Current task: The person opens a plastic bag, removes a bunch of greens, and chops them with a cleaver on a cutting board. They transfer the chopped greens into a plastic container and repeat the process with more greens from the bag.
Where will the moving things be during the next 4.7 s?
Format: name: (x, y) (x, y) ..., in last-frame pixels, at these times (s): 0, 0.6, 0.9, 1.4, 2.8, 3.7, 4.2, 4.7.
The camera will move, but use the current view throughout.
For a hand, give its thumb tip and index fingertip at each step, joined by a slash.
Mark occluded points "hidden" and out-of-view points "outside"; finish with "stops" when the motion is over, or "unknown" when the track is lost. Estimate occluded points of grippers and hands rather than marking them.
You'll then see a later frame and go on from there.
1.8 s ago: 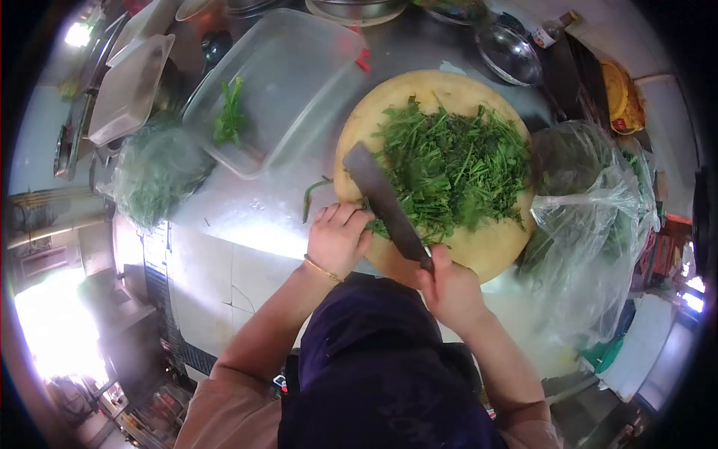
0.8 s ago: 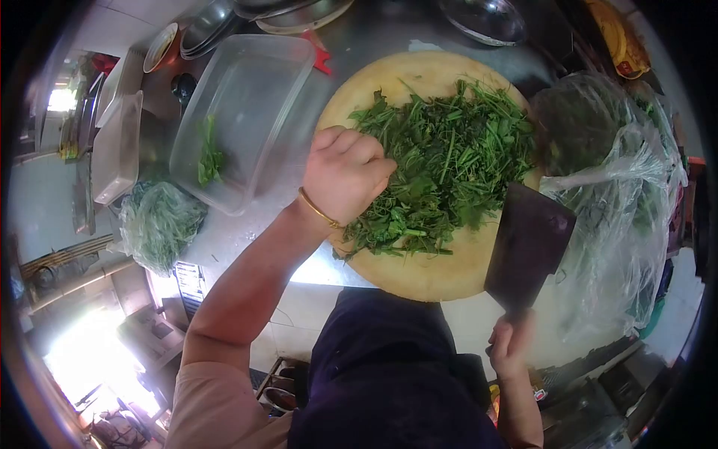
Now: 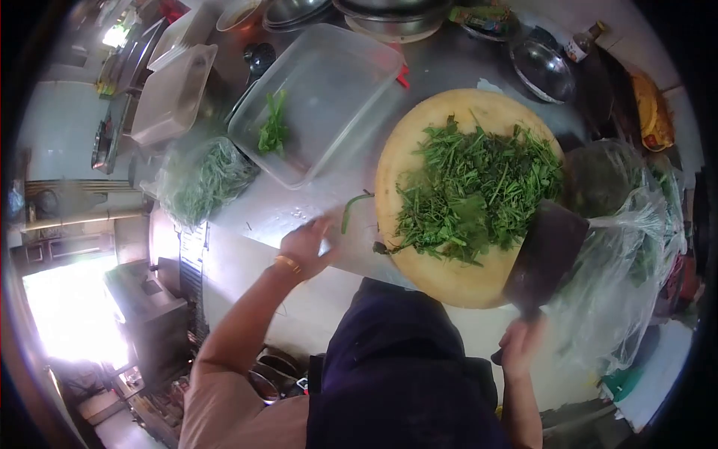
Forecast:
cleaver with wooden handle: (544, 260) (435, 279) (451, 234) (433, 255) (568, 237) (333, 84) (409, 193) (418, 216)
pile of chopped greens: (473, 189) (473, 189) (473, 189) (473, 189) (545, 189) (312, 102) (314, 94) (314, 94)
curved green stem: (350, 207) (349, 184) (394, 208) (383, 228) hidden hidden hidden hidden
thick-stemmed leafy sprig: (273, 126) (273, 126) (273, 126) (273, 126) (273, 126) hidden hidden (238, 126)
left hand: (336, 249)/(330, 223) (350, 196)/(352, 197) (378, 216)/(380, 209) (381, 233)/(378, 228) (557, 213)/(549, 146) (310, 87)/(307, 55) (267, 97)/(277, 91) (208, 108)/(213, 102)
right hand: (521, 321)/(525, 313) (473, 349)/(483, 328) (468, 298)/(479, 281) (459, 321)/(470, 306) (534, 294)/(546, 280) (313, 150)/(329, 139) (377, 268)/(395, 252) (390, 287)/(405, 274)

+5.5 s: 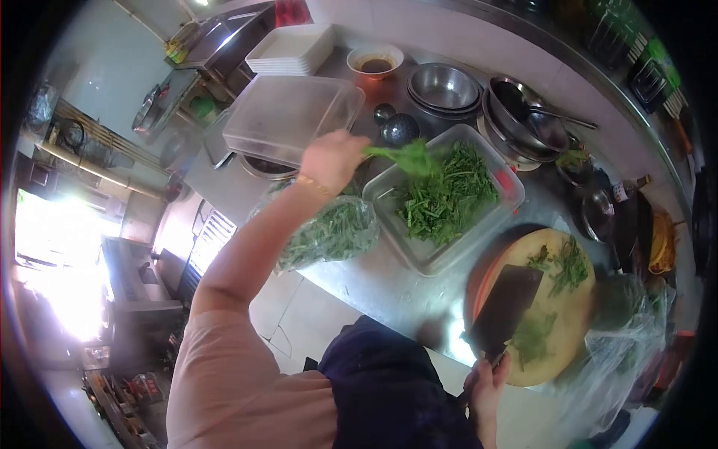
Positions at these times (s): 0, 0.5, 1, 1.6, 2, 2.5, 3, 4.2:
cleaver with wooden handle: (504, 314) (582, 323) (549, 283) (543, 390) (532, 358) (483, 250) (562, 312) (567, 306)
thick-stemmed leafy sprig: (406, 157) (365, 270) (376, 274) stops
left hand: (361, 166)/(365, 151) (343, 281)/(334, 256) (511, 297)/(519, 247) (521, 350)/(550, 317) (542, 345)/(553, 332) (481, 223)/(490, 200) (445, 229)/(450, 227) (437, 161)/(435, 162)
right hand: (482, 361)/(491, 352) (557, 366)/(572, 356) (560, 330)/(565, 315) (512, 417)/(517, 410) (498, 379)/(503, 373) (462, 294)/(473, 281) (536, 352)/(552, 340) (510, 392)/(525, 379)

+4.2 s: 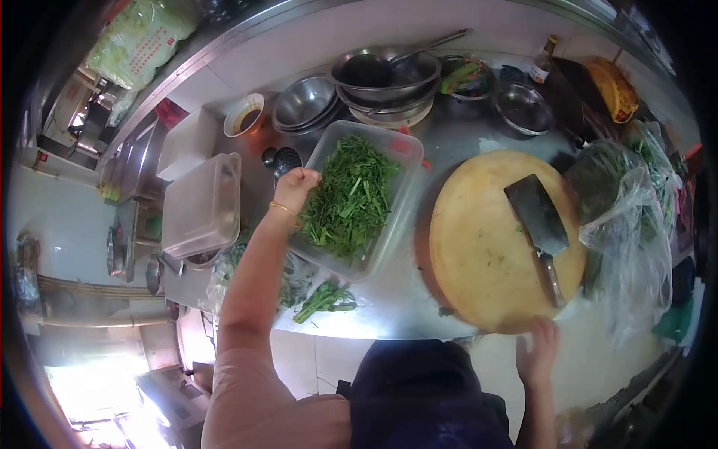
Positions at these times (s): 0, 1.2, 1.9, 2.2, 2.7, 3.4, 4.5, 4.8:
large clear plastic bag of greens: (617, 224) (643, 264) (634, 252) (631, 252) (634, 249) (645, 243) (626, 215) (626, 215)
bunch of long-stemmed greens: hidden (636, 263) (636, 263) (627, 262) (657, 255) hidden (505, 228) (508, 219)
left hand: (316, 175)/(316, 176) (607, 367)/(616, 350) (607, 335)/(611, 324) (611, 349)/(604, 328) (618, 324)/(602, 306) (653, 153)/(632, 152) (478, 245)/(469, 238) (490, 237)/(486, 234)
right hand: (525, 342)/(532, 323) (624, 383)/(638, 367) (605, 272)/(609, 253) (597, 288)/(614, 256) (643, 271)/(640, 252) (693, 269)/(683, 250) (514, 229)/(508, 237) (516, 232)/(508, 241)

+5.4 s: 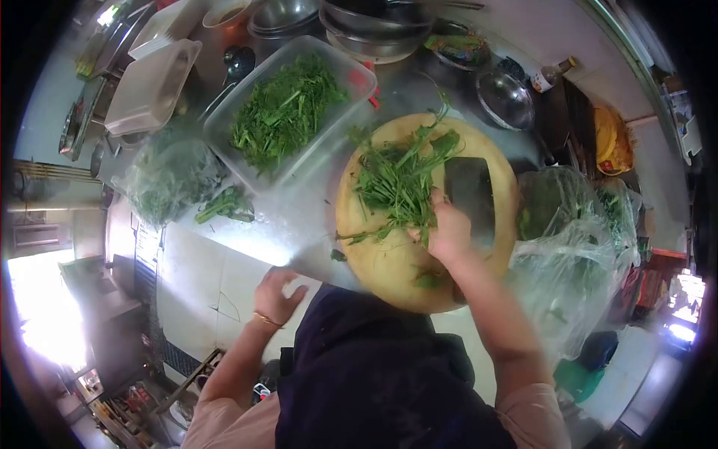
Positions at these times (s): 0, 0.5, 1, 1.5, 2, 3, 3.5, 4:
cleaver with wooden handle: (471, 202) (471, 202) (471, 202) (471, 202) (471, 202) (474, 216) (502, 190) (576, 208)
bunch of long-stemmed greens: (402, 185) (404, 189) (407, 193) (401, 185) (406, 192) (405, 225) (397, 223) (402, 198)
left hand: (303, 287)/(294, 278) (399, 224)/(405, 190) (412, 222)/(408, 205) (408, 223)/(406, 207) (408, 224)/(409, 205) (434, 206)/(455, 190) (391, 250)/(433, 219) (421, 212)/(423, 158)
right hand: (412, 227)/(430, 190) (434, 253)/(436, 209) (444, 212)/(440, 202) (430, 206)/(436, 197) (451, 190)/(457, 189) (463, 290)/(483, 266) (500, 266)/(521, 232) (547, 297)/(572, 256)

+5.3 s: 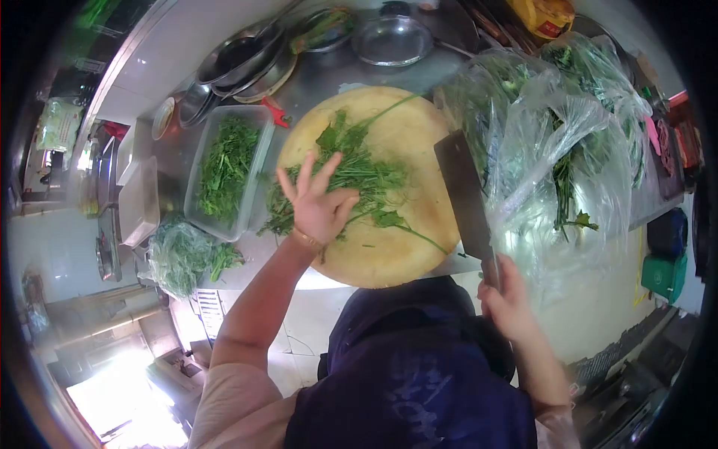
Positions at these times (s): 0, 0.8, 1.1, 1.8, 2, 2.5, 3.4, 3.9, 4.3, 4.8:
cleaver with wooden handle: (466, 202) (466, 218) (450, 220) (454, 270) (458, 275) (408, 192) (370, 145) (352, 173) (353, 172) (324, 192)
bunch of long-stemmed greens: (346, 182) (346, 182) (346, 182) (346, 182) (340, 186) (343, 190) (336, 216) (333, 215) (343, 207) (343, 211)
pale-stalked sprig with dark leaf: hidden (340, 206) (313, 198) (237, 269) stops
left hand: (345, 199)/(345, 197) (317, 223)/(319, 217) (284, 206)/(286, 205) (270, 236)/(261, 227) (390, 236)/(390, 229) (363, 167)/(340, 111) (346, 214)/(342, 173) (359, 206)/(341, 163) (349, 234)/(335, 182) (341, 245)/(312, 186)
right hand: (484, 290)/(488, 257) (498, 307)/(503, 273) (487, 308)/(491, 273) (511, 341)/(508, 311) (503, 351)/(501, 323) (442, 272)/(442, 250) (429, 215)/(439, 198) (415, 252)/(426, 229) (404, 236)/(413, 221) (391, 263)/(401, 240)

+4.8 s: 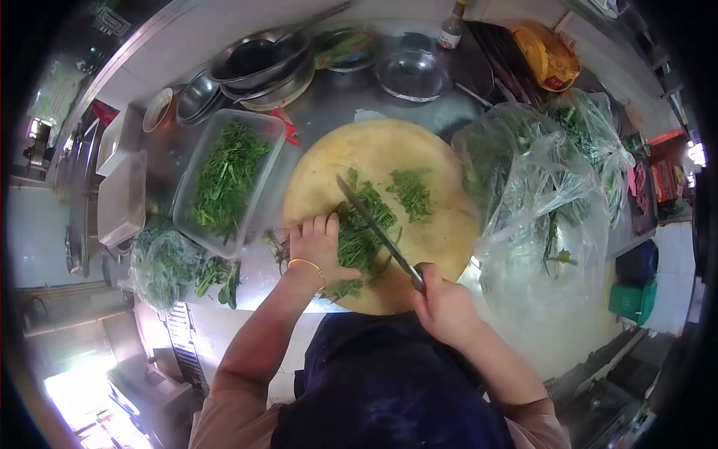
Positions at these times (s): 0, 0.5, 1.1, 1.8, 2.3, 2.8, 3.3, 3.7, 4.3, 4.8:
cleaver with wooden handle: (376, 228) (390, 197) (363, 234) (355, 251) (367, 229) (345, 233) (350, 273) (394, 252) (410, 268) (409, 271)
bunch of long-stemmed greens: (352, 238) (354, 239) (379, 219) (374, 218) (382, 213) (377, 216) (377, 216) (383, 204) (388, 200) (388, 200)
left hand: (354, 273)/(329, 212) (359, 262)/(337, 216) (356, 267)/(333, 228) (344, 270)/(317, 234) (352, 259)/(328, 224) (326, 275)/(323, 260) (315, 287)/(308, 266) (325, 269)/(326, 260) (302, 232)/(303, 225) (350, 221)/(341, 217)
right hand: (415, 294)/(425, 274) (408, 260)/(417, 247) (400, 286)/(411, 271) (394, 307)/(403, 287) (399, 297)/(409, 277) (379, 286)/(386, 271) (397, 324)/(402, 303) (430, 311)/(434, 291) (434, 329)/(439, 308) (432, 334)/(440, 315)

